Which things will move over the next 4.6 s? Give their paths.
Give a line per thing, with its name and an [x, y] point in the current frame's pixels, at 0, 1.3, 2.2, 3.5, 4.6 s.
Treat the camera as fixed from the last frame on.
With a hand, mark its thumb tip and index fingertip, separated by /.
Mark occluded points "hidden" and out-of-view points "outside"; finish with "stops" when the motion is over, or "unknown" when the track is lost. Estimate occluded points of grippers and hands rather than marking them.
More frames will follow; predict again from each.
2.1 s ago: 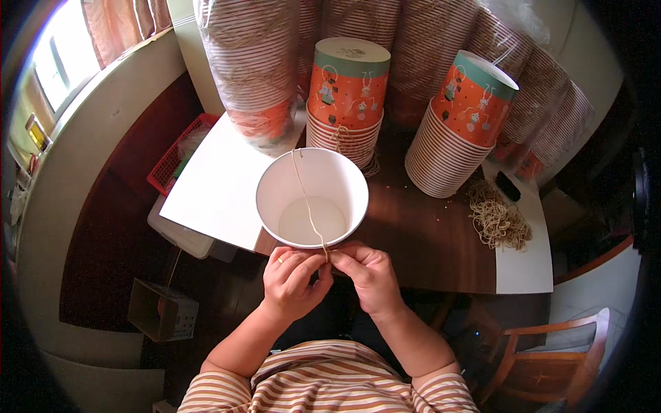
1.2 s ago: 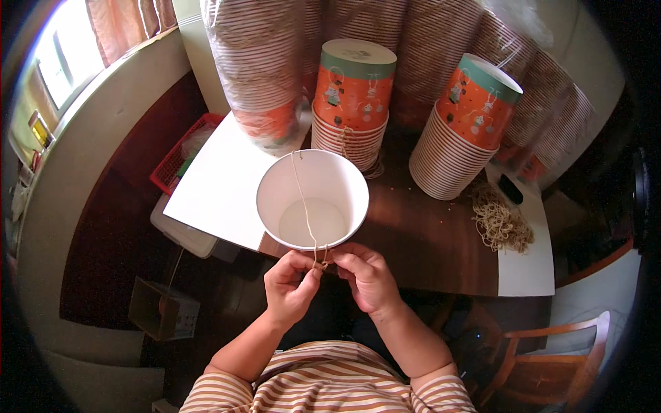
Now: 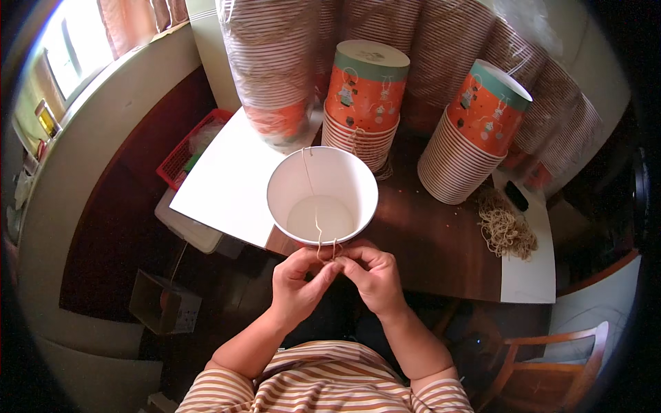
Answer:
piece of twine: [317, 220] [308, 222] [309, 227] [288, 231] [292, 232]
left hand: [336, 267]/[332, 254] [325, 264]/[327, 261] [317, 263]/[325, 269] [333, 272]/[332, 258] [332, 277]/[335, 270]
right hand: [340, 258]/[334, 256] [347, 252]/[342, 253] [353, 254]/[345, 251] [350, 254]/[344, 254] [341, 246]/[336, 254]

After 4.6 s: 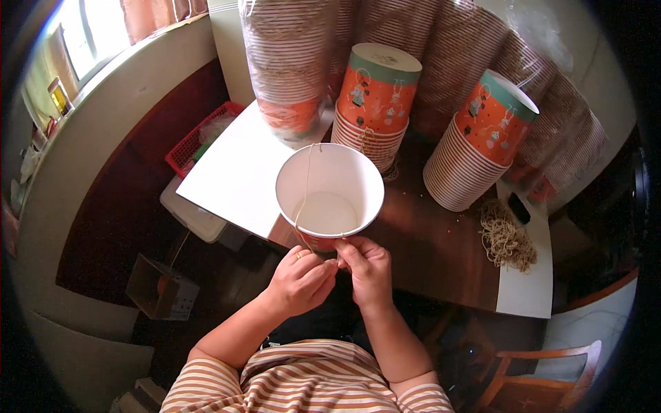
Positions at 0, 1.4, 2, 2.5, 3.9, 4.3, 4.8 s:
orange paper bucket: [329, 196] [402, 174] [406, 174] [396, 173] [397, 182] [406, 188] [405, 194]
piece of twine: [296, 224] [359, 209] [379, 198] [388, 219] [401, 240] [408, 247] [406, 258]
left hand: [331, 271]/[335, 264] [364, 224]/[366, 216] [373, 213]/[370, 212] [403, 249]/[401, 236] [354, 183]/[366, 173] [355, 189]/[367, 180] [361, 206]/[365, 198]
right hand: [343, 241]/[337, 249] [430, 213]/[436, 209] [427, 214]/[434, 210] [421, 218]/[428, 217] [425, 212]/[416, 202] [435, 215]/[420, 205] [433, 219]/[419, 208]

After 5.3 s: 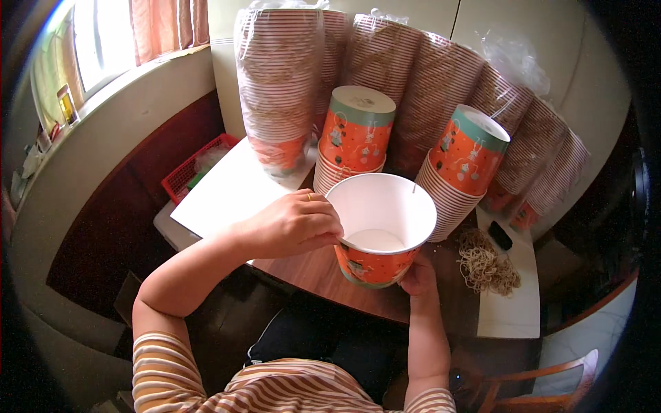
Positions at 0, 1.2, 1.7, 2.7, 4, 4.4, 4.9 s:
orange paper bucket: [379, 228] [340, 218] [344, 220] [339, 220] [364, 208] [433, 156] [369, 92]
piece of twine: [372, 284] [344, 260] [338, 263] [332, 264] hidden hidden [360, 123]
left hand: [335, 240]/[334, 231] [341, 260]/[343, 251] [336, 263]/[343, 254] [341, 259]/[345, 254] [340, 255]/[349, 247] [327, 215]/[327, 190] [327, 174]/[312, 156]
right hand: [411, 250]/[395, 237] [346, 267]/[355, 263] [348, 267]/[352, 264] [346, 271]/[349, 268] [409, 240]/[398, 232] [474, 213]/[479, 202] [429, 88]/[424, 80]

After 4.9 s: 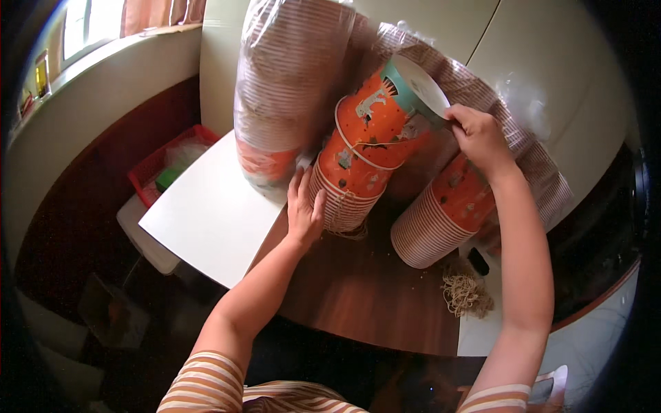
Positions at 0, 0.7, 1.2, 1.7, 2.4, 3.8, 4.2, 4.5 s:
orange paper bucket: [387, 112] [369, 139] [368, 142] stops
piece of twine: [374, 145] [361, 173] [362, 182] [360, 185] [348, 199] [348, 199] hidden hidden
orange paper bucket: [465, 193] [465, 193] [465, 193] [465, 193] [465, 193] [468, 186] [469, 188] [476, 181]
left hand: [323, 191]/[307, 169] [336, 198]/[315, 168] [336, 198]/[315, 169] [338, 199]/[315, 169] [333, 199]/[316, 169] [284, 180]/[279, 168] [388, 292]/[399, 282] [410, 280]/[417, 257]
right hand: [455, 123]/[451, 114] [434, 134]/[424, 121] [431, 135]/[416, 121] [426, 141]/[406, 123] [424, 153]/[410, 129] [497, 184]/[506, 173] [494, 178]/[503, 174] [497, 168]/[506, 164]

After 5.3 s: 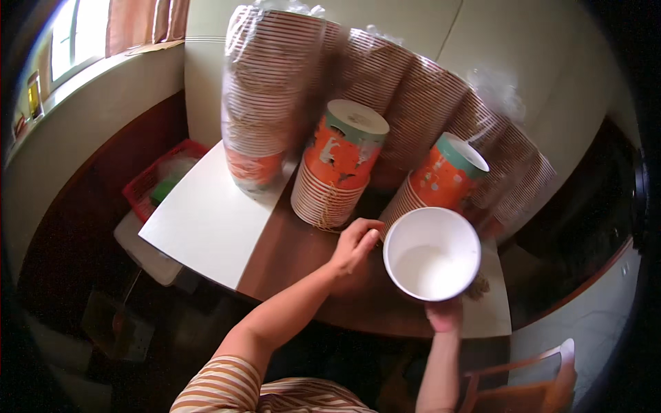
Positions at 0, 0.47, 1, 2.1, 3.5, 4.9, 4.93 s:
orange paper bucket: [432, 254] [389, 261] [395, 265] stops
piece of twine: hidden hidden hidden [523, 194] hidden [361, 357] [361, 356]
left hand: [376, 232]/[381, 226] [363, 220]/[368, 227] [375, 247]/[373, 219] [391, 280]/[380, 267] [384, 349]/[372, 367] [355, 369]/[352, 371] [356, 371]/[352, 374]
right hand: [457, 280]/[445, 267] [405, 296]/[399, 297] [461, 280]/[462, 278] [555, 169]/[552, 172] [375, 365]/[379, 326] [361, 368]/[365, 364] [362, 371]/[365, 366]

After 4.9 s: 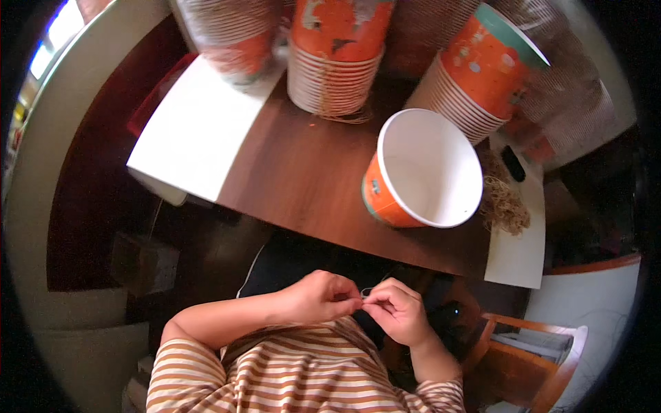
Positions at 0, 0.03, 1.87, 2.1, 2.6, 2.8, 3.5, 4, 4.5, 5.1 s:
piece of twine: [368, 291] [368, 290] [396, 299] [394, 293] [389, 279] [381, 279] [399, 274] [406, 275] [416, 275] [437, 245]
left hand: [358, 306]/[356, 307] [358, 310]/[355, 310] [338, 336]/[337, 328] [346, 327]/[346, 320] [350, 317]/[350, 310] [345, 312]/[345, 304] [342, 301]/[341, 293] [367, 299]/[368, 289] [351, 273]/[355, 266] [362, 129]/[366, 128]
right hand: [366, 305]/[370, 302] [366, 309]/[371, 305] [345, 331]/[348, 327] [354, 324]/[354, 320] [356, 313]/[357, 310] [352, 311]/[354, 305] [352, 296]/[355, 289] [376, 294]/[381, 286] [425, 273]/[427, 271] [403, 140]/[403, 145]

